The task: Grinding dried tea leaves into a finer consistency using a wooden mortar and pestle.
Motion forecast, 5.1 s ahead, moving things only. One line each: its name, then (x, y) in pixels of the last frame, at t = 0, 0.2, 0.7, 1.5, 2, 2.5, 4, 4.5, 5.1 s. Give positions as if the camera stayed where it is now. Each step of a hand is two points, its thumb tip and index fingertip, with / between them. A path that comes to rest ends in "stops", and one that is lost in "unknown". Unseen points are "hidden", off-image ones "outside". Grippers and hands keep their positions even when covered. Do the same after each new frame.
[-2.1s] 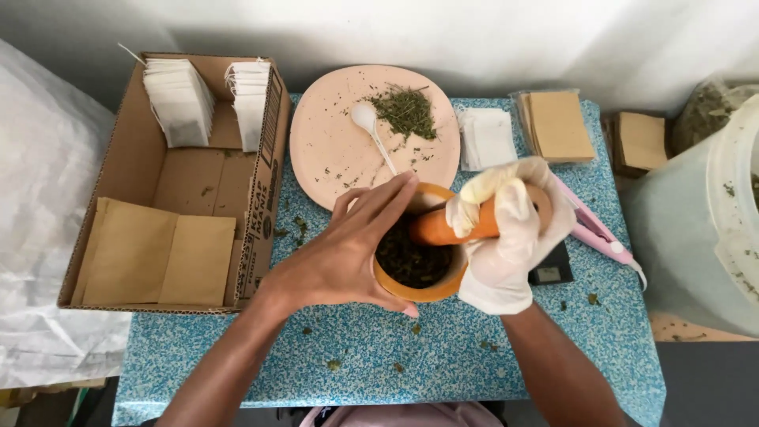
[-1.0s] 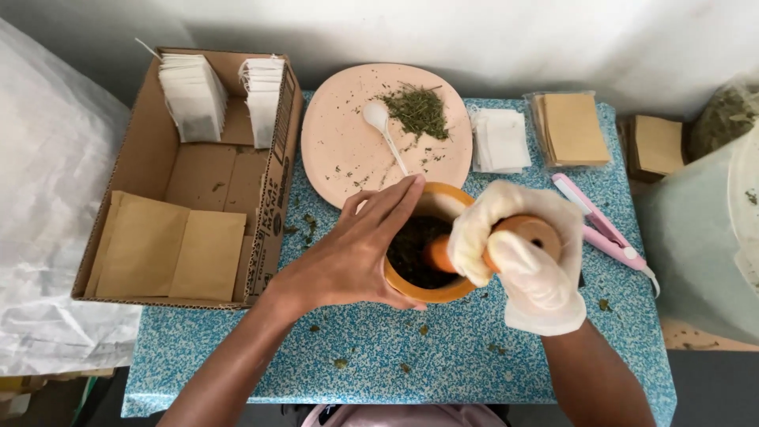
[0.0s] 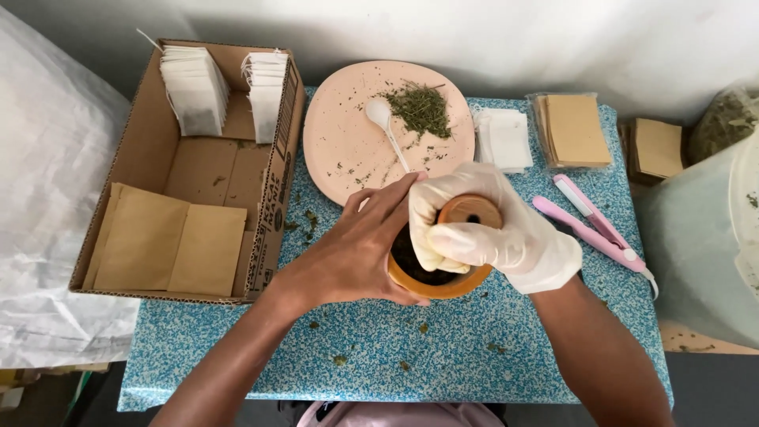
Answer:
orange wooden pestle: (460, 228) (466, 228) (480, 210) (462, 205) (488, 213) (462, 217) (494, 223) (465, 236) (481, 221)
left hand: (420, 317)/(430, 187) (421, 318)/(428, 182) (422, 317)/(419, 176) (423, 314)/(422, 177) (419, 316)/(418, 175) (423, 318)/(423, 176) (419, 315)/(420, 175) (420, 315)/(417, 177) (425, 320)/(429, 174)
right hand: (426, 238)/(438, 257) (426, 230)/(438, 245) (505, 172)/(474, 194) (500, 142)/(470, 180) (518, 177)/(485, 193) (477, 180)/(474, 224) (536, 187)/(496, 211) (467, 204)/(462, 236) (519, 168)/(483, 196)

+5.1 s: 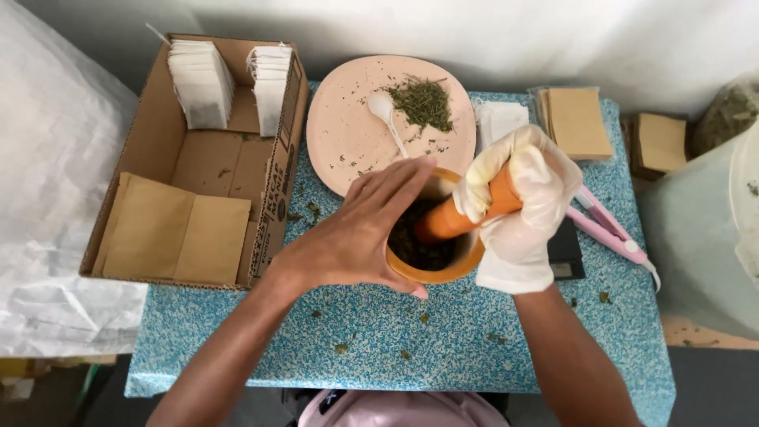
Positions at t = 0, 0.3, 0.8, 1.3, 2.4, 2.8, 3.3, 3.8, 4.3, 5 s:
orange wooden pestle: (479, 204) (487, 200) (476, 220) (455, 205) (450, 203) (511, 202) (465, 208) (461, 205) (458, 215) (454, 204)
left hand: (425, 307)/(430, 163) (420, 304)/(417, 162) (422, 300)/(415, 160) (421, 303)/(417, 161) (417, 305)/(411, 162) (416, 305)/(411, 160) (427, 301)/(409, 167) (415, 309)/(424, 165) (415, 308)/(413, 174) (410, 304)/(407, 166)
right hand: (516, 150)/(482, 181) (507, 150)/(482, 179) (507, 175)/(494, 208) (457, 126)/(436, 167) (488, 150)/(447, 193) (582, 165)/(539, 179) (499, 161)/(485, 178) (500, 151)/(489, 173) (467, 177)/(468, 194) (452, 167)/(450, 180)

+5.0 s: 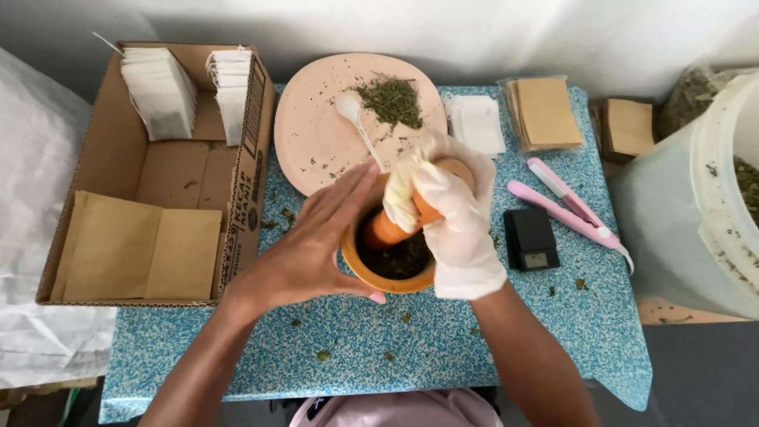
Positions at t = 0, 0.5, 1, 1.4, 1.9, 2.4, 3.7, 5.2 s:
orange wooden pestle: (417, 205) (418, 210) (424, 207) (469, 224) (440, 221) (425, 201) (437, 200) (454, 203)
left hand: (387, 306)/(375, 167) (388, 313)/(383, 169) (399, 313)/(378, 173) (391, 311)/(383, 176) (389, 307)/(383, 170) (392, 308)/(398, 169) (390, 315)/(398, 171) (401, 327)/(381, 186)
right hand: (413, 168)/(413, 180) (421, 181)/(404, 169) (439, 166)/(420, 188) (504, 196)/(483, 204) (443, 202)/(432, 212) (435, 165)/(430, 178) (460, 150)/(450, 174) (460, 174)/(454, 181)

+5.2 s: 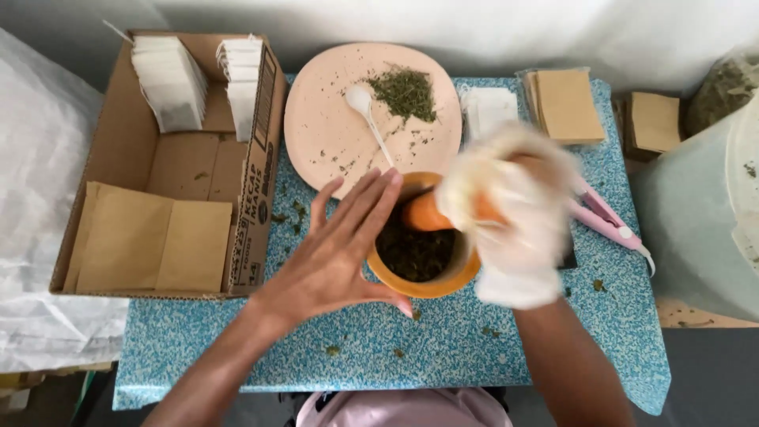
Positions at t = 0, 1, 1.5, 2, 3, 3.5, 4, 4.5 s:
orange wooden pestle: (474, 202) (476, 203) (456, 204) (445, 215) (459, 197) (465, 198) (504, 187) (486, 202)
left hand: (412, 324)/(395, 181) (417, 319)/(398, 180) (404, 312)/(403, 174) (396, 311)/(410, 176) (421, 314)/(414, 177) (420, 318)/(402, 171) (430, 317)/(404, 167) (422, 310)/(409, 168)
right hand: (481, 171)/(475, 177) (492, 172)/(475, 172) (483, 148)/(473, 177) (459, 174)/(443, 197) (491, 141)/(483, 168) (483, 147)/(453, 175) (584, 131)/(543, 147) (528, 152)/(501, 159)

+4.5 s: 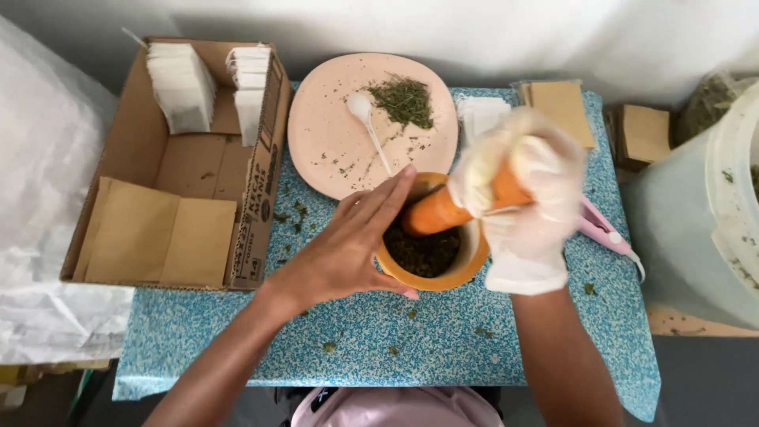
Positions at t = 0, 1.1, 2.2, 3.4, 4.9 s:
orange wooden pestle: (477, 196) (466, 193) (471, 190) (492, 194) (474, 189)
left hand: (419, 306)/(408, 170) (422, 306)/(410, 179) (413, 306)/(413, 173) (423, 306)/(397, 185) (421, 307)/(403, 179)
right hand: (514, 149)/(490, 156) (468, 150)/(459, 182) (482, 143)/(478, 144) (499, 159)/(489, 146) (467, 131)/(456, 181)

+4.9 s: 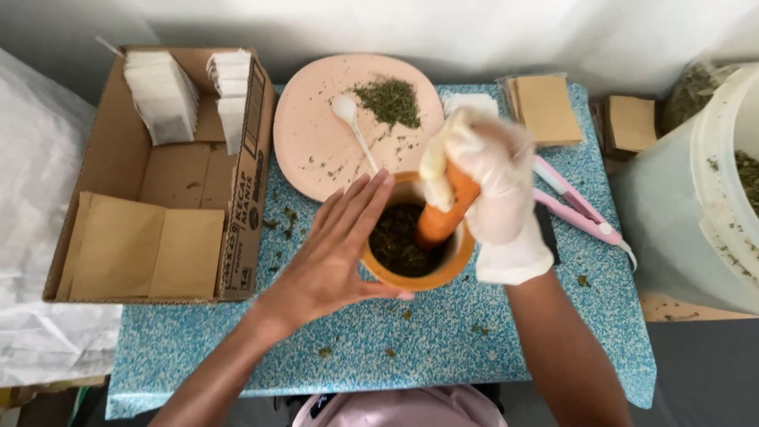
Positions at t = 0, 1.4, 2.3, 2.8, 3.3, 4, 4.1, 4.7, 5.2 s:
orange wooden pestle: (457, 190) (439, 220) (418, 188) (448, 188) (446, 221) (457, 209) (455, 199) (429, 198) (424, 187)
right hand: (446, 131)/(439, 182) (444, 182)/(430, 211) (417, 146)/(401, 177) (447, 166)/(432, 162) (439, 209)/(419, 220) (451, 172)/(450, 210) (443, 172)/(433, 198) (455, 133)/(435, 177) (389, 154)/(397, 190)

